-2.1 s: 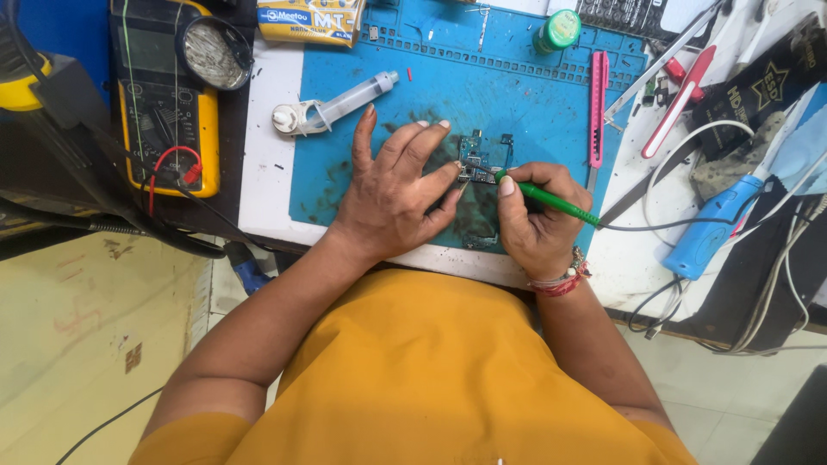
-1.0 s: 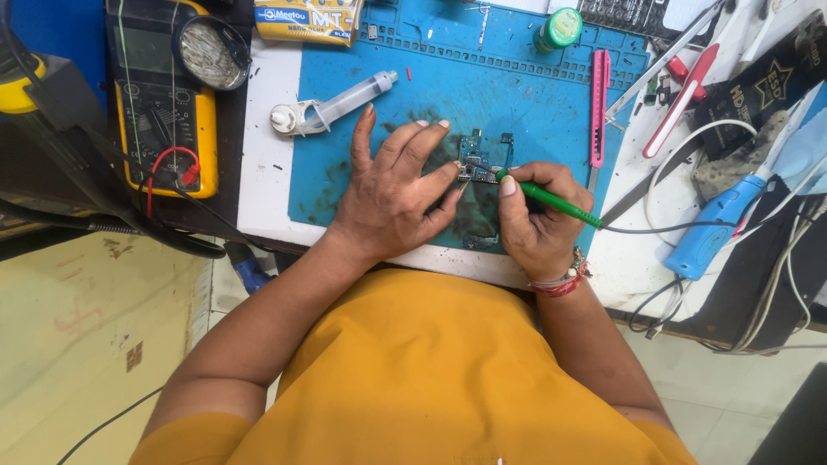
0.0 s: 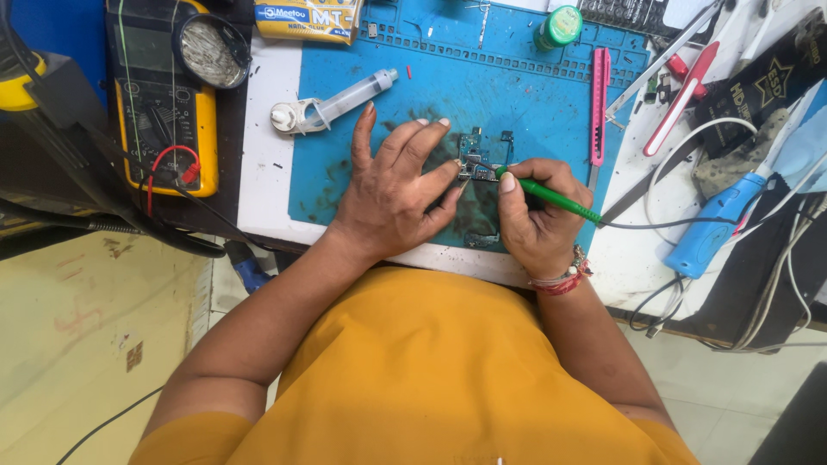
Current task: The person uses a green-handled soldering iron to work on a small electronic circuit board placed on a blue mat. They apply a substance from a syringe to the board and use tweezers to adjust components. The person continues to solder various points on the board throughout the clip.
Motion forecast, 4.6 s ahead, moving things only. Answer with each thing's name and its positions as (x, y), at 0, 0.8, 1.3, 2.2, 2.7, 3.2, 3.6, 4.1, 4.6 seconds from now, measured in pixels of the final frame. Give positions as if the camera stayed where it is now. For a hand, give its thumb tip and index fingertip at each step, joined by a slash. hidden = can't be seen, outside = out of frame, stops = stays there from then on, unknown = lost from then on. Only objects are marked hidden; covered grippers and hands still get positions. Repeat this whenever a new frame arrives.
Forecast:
green soldering iron: (536, 189) (537, 191) (538, 190) (636, 182) hidden hidden hidden hidden hidden
clear plastic syringe: (353, 97) (353, 97) (353, 97) (353, 97) (353, 97) (353, 97) (361, 97) (409, 132) (427, 130)
metal tweezers: (660, 59) (660, 59) (660, 59) (660, 59) (660, 59) (660, 59) (660, 59) (651, 72) (667, 42)
left hand: (458, 193)/(453, 169) (459, 193)/(453, 169) (459, 192)/(453, 168) (456, 191)/(454, 167) (462, 197)/(458, 169) (460, 199)/(455, 171) (404, 147)/(384, 113) (419, 151)/(413, 124) (427, 146)/(428, 125)
right hand: (509, 172)/(518, 172) (511, 171)/(519, 171) (511, 170)/(520, 171) (609, 167)/(607, 170) unknown

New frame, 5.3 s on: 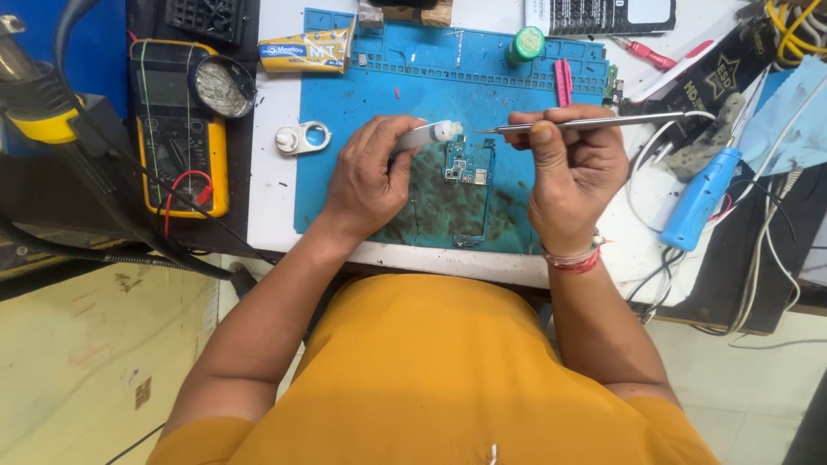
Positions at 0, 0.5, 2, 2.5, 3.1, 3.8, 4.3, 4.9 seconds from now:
clear plastic syringe: (424, 136) (423, 136) (398, 111) (378, 111) stops
metal tweezers: (588, 123) (561, 126) (570, 158) (505, 207) (492, 206) (495, 210) (496, 201) (515, 198)
left hand: (412, 148)/(417, 125) (411, 147)/(415, 127) (390, 132)/(387, 94) (443, 193)/(438, 148) (443, 194)/(440, 148) (444, 193)/(439, 147) (450, 201)/(453, 165) (420, 176)/(440, 143)
right hand: (543, 129)/(552, 116) (520, 128)/(532, 114) (551, 158)/(557, 142) (490, 200)/(496, 186) (479, 198)/(481, 190) (478, 199)/(482, 191) (480, 195)/(489, 182) (505, 199)/(515, 186)

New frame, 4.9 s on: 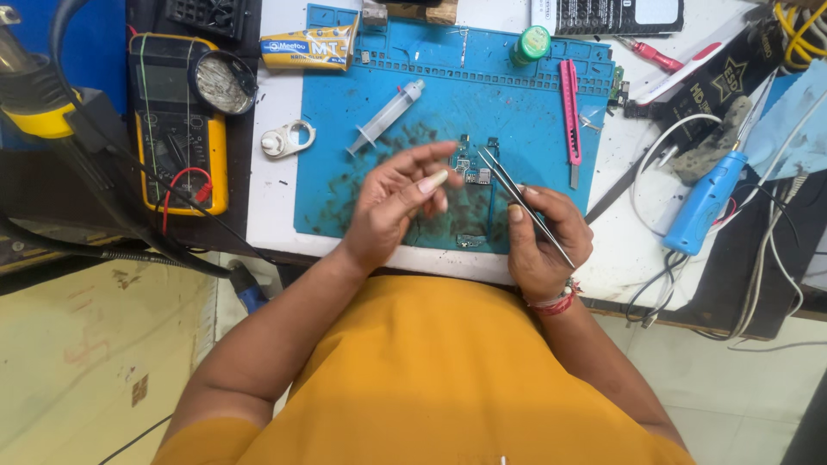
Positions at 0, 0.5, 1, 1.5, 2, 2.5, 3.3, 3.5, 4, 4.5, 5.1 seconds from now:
metal tweezers: (526, 207) (523, 221) (523, 217) (507, 206) (505, 210) (513, 208) (510, 211) (511, 209) (526, 202) (510, 204) (509, 205)
left hand: (431, 182)/(451, 148) (424, 176)/(463, 162) (426, 177)/(460, 163) (440, 195)/(438, 169) (449, 203)/(456, 172) (447, 202)/(452, 177) (426, 216)/(438, 191) (422, 213)/(433, 193) (409, 175)/(430, 161) (405, 153)/(439, 161) (416, 157)/(442, 166)
right hand: (515, 206)/(526, 194) (511, 214)/(517, 210) (509, 213)/(518, 205) (491, 198)/(496, 189) (487, 204)/(494, 192) (495, 208)/(504, 199) (495, 213)/(508, 204) (499, 211)/(511, 202) (515, 203)/(529, 193) (498, 209)/(505, 194) (496, 210)/(503, 195)

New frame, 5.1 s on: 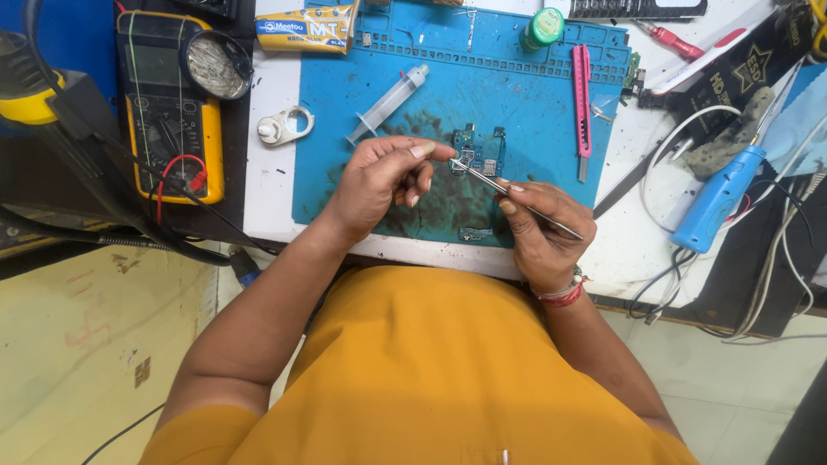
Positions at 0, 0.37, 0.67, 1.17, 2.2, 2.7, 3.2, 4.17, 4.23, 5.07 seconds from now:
green soldering iron: hidden hidden hidden hidden hidden hidden outside (530, 192) stops
metal tweezers: (518, 199) (528, 192) (530, 187) (520, 192) (590, 103) (590, 68) stops
left hand: (421, 147)/(448, 157) (426, 153)/(447, 159) (440, 189)/(437, 136) (448, 186)/(443, 120) (449, 191)/(451, 135) (451, 206)/(453, 151) (450, 201)/(447, 158) (453, 204)/(453, 169) stops
right hand: (504, 204)/(511, 189) (516, 198)/(523, 182) (513, 185)/(519, 173) (501, 185)/(505, 174) (570, 174)/(590, 146) unknown

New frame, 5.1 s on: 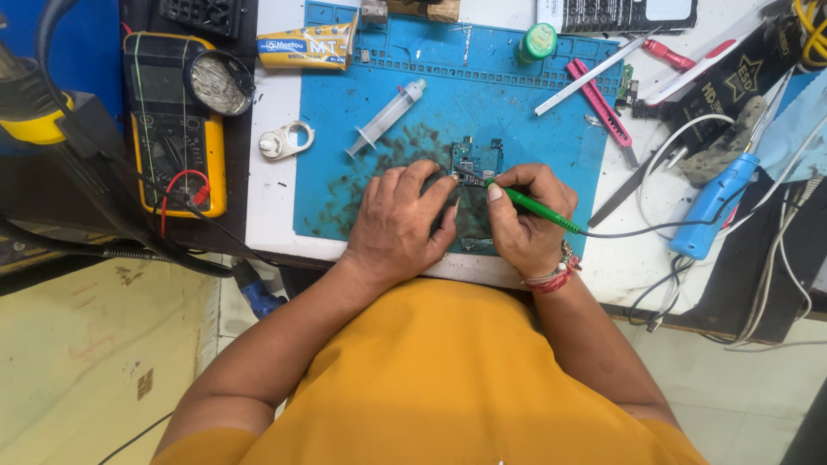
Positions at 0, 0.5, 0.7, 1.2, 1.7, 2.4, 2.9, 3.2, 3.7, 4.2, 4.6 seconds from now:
green soldering iron: (523, 201) (522, 200) (522, 200) (523, 199) (525, 199) (524, 198) (523, 196) (528, 197) (556, 174) (559, 189) (538, 183)
right hand: (497, 182)/(504, 181) (496, 181)/(504, 181) (497, 181)/(504, 180) (498, 181)/(505, 180) (497, 180)/(504, 180) (497, 178)/(504, 178) (496, 178)/(503, 178) (500, 176)/(510, 175) (538, 164)/(554, 149) (542, 173)/(544, 162) (519, 166)/(523, 164)

